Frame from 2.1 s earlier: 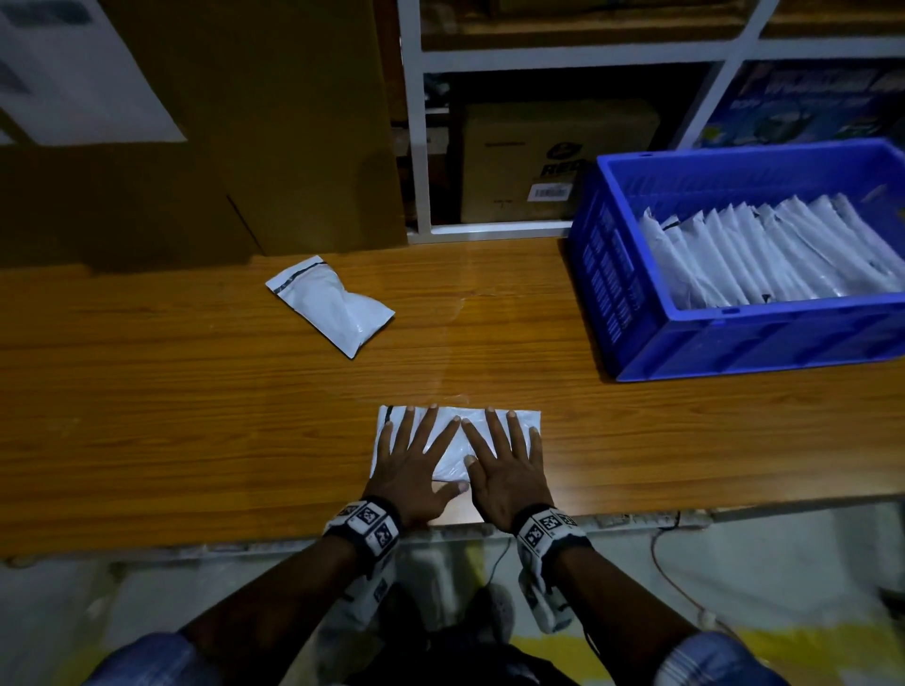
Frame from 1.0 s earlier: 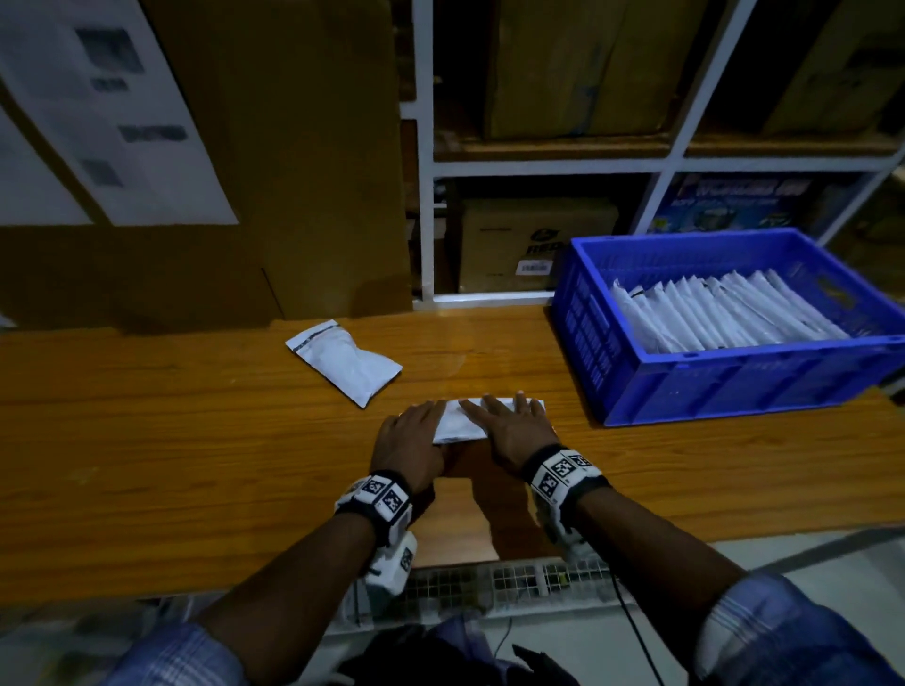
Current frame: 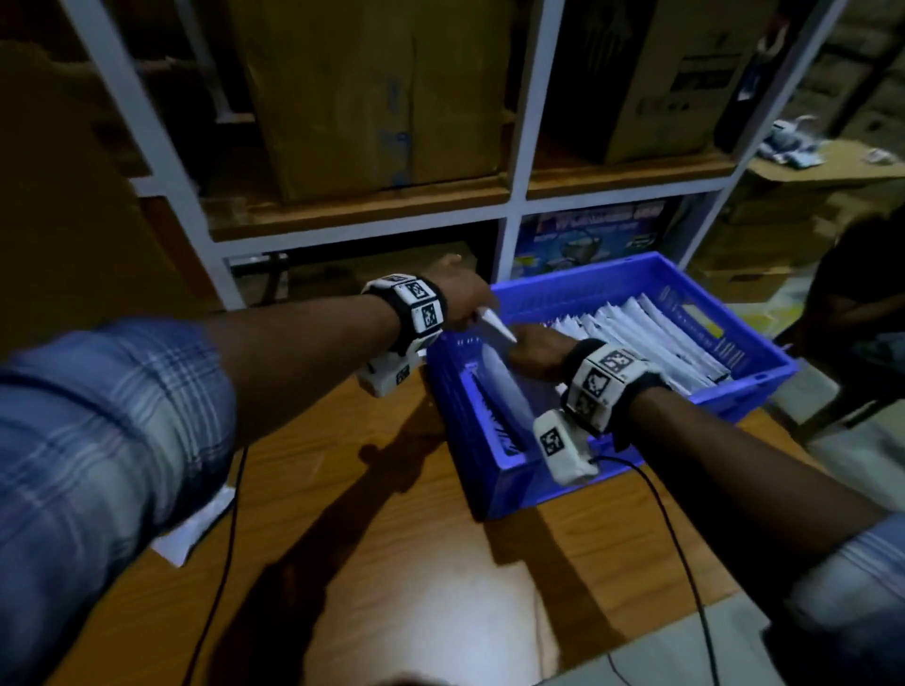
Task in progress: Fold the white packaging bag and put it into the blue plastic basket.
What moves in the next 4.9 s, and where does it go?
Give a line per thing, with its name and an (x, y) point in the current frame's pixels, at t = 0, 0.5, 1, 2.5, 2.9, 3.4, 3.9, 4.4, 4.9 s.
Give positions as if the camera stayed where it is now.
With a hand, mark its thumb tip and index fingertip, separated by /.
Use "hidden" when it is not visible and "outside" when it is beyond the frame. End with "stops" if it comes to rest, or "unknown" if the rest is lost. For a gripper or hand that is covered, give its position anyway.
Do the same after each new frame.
white packaging bag: (495, 327) (514, 360) (524, 395) (502, 392) stops
white packaging bag: (194, 526) (194, 526) (194, 526) (194, 526) (194, 526) (158, 482) (173, 518) (270, 596) (307, 619)
left hand: (465, 316)/(485, 319) (486, 338)/(492, 342) (480, 355)/(484, 357) (316, 471)/(299, 417) (146, 573)/(156, 527) (97, 550)/(108, 504) (133, 563)/(151, 484) (238, 648)/(260, 564) (288, 654)/(282, 597)
right hand: (507, 357)/(503, 357) (511, 379)/(513, 382) (504, 375)/(506, 376) (324, 467)/(343, 400) (167, 611)/(191, 535) (131, 546)/(146, 494) (191, 549)/(157, 507) (293, 650)/(282, 576) (305, 649)/(295, 594)

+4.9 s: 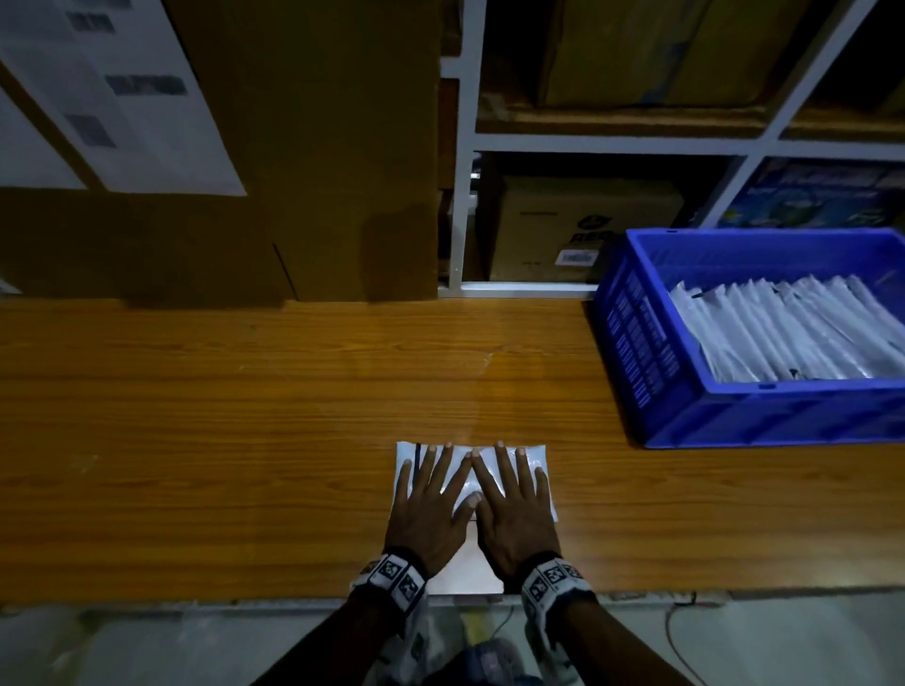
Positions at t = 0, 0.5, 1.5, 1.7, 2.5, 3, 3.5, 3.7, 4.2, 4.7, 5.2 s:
white packaging bag: (472, 478) (471, 479) (469, 479) (469, 479) (470, 478) (468, 478) (472, 473) (476, 457) (490, 466) (493, 473) (494, 473)
left hand: (471, 493)/(465, 451) (456, 496)/(456, 451) (458, 488)/(457, 447) (459, 491)/(456, 448) (464, 484)/(459, 445) (465, 492)/(455, 450) (482, 491)/(452, 432) (476, 466)/(462, 427) (476, 497)/(481, 461) (494, 481)/(493, 442) (492, 479)/(488, 441)
right hand: (484, 495)/(480, 451) (479, 487)/(477, 448) (480, 481)/(476, 445) (478, 489)/(475, 449) (482, 481)/(476, 445) (480, 484)/(474, 449) (498, 471)/(497, 437) (505, 443)/(504, 431) (510, 507)/(504, 447) (510, 484)/(511, 445) (509, 476)/(506, 437)

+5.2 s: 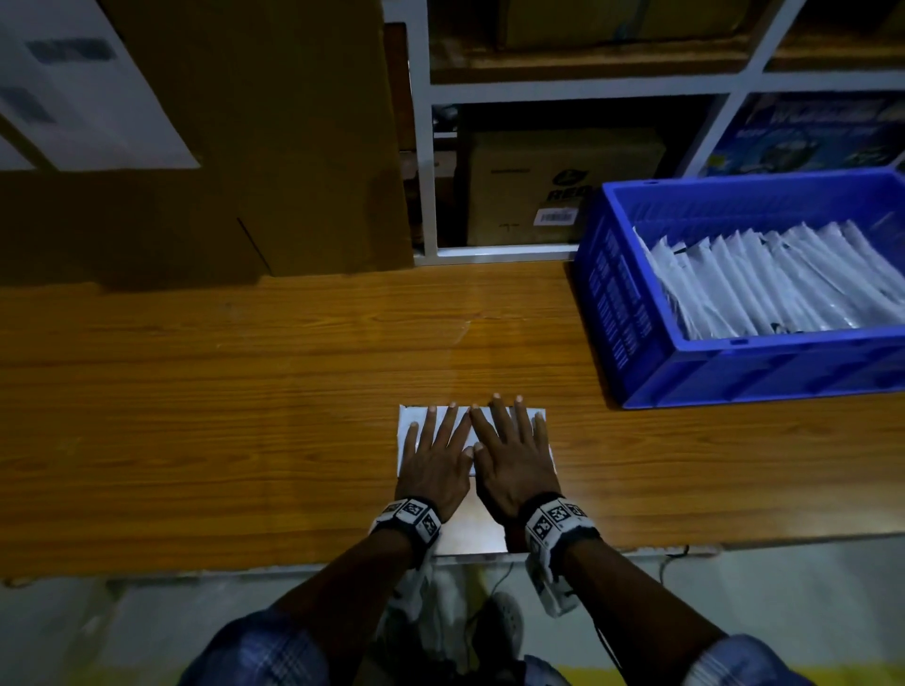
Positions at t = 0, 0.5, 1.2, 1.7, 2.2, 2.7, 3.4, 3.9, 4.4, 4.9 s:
white packaging bag: (472, 440) (471, 440) (470, 441) (470, 441) (470, 441) (471, 440) (475, 426) (478, 357) (596, 232) (698, 227)
left hand: (468, 446)/(464, 409) (463, 444)/(457, 405) (465, 449)/(459, 411) (468, 452)/(465, 413) (468, 450)/(465, 416) (474, 468)/(462, 414) (469, 442)/(467, 399) (447, 376)/(471, 321) (573, 244)/(607, 196) (671, 216)/(684, 219)
right hand: (482, 442)/(480, 405) (480, 447)/(479, 412) (482, 453)/(484, 415) (487, 450)/(487, 406) (487, 451)/(486, 413) (487, 450)/(487, 412) (497, 462)/(478, 399) (510, 367)/(478, 322) (635, 268)/(617, 198) (698, 258)/(687, 250)

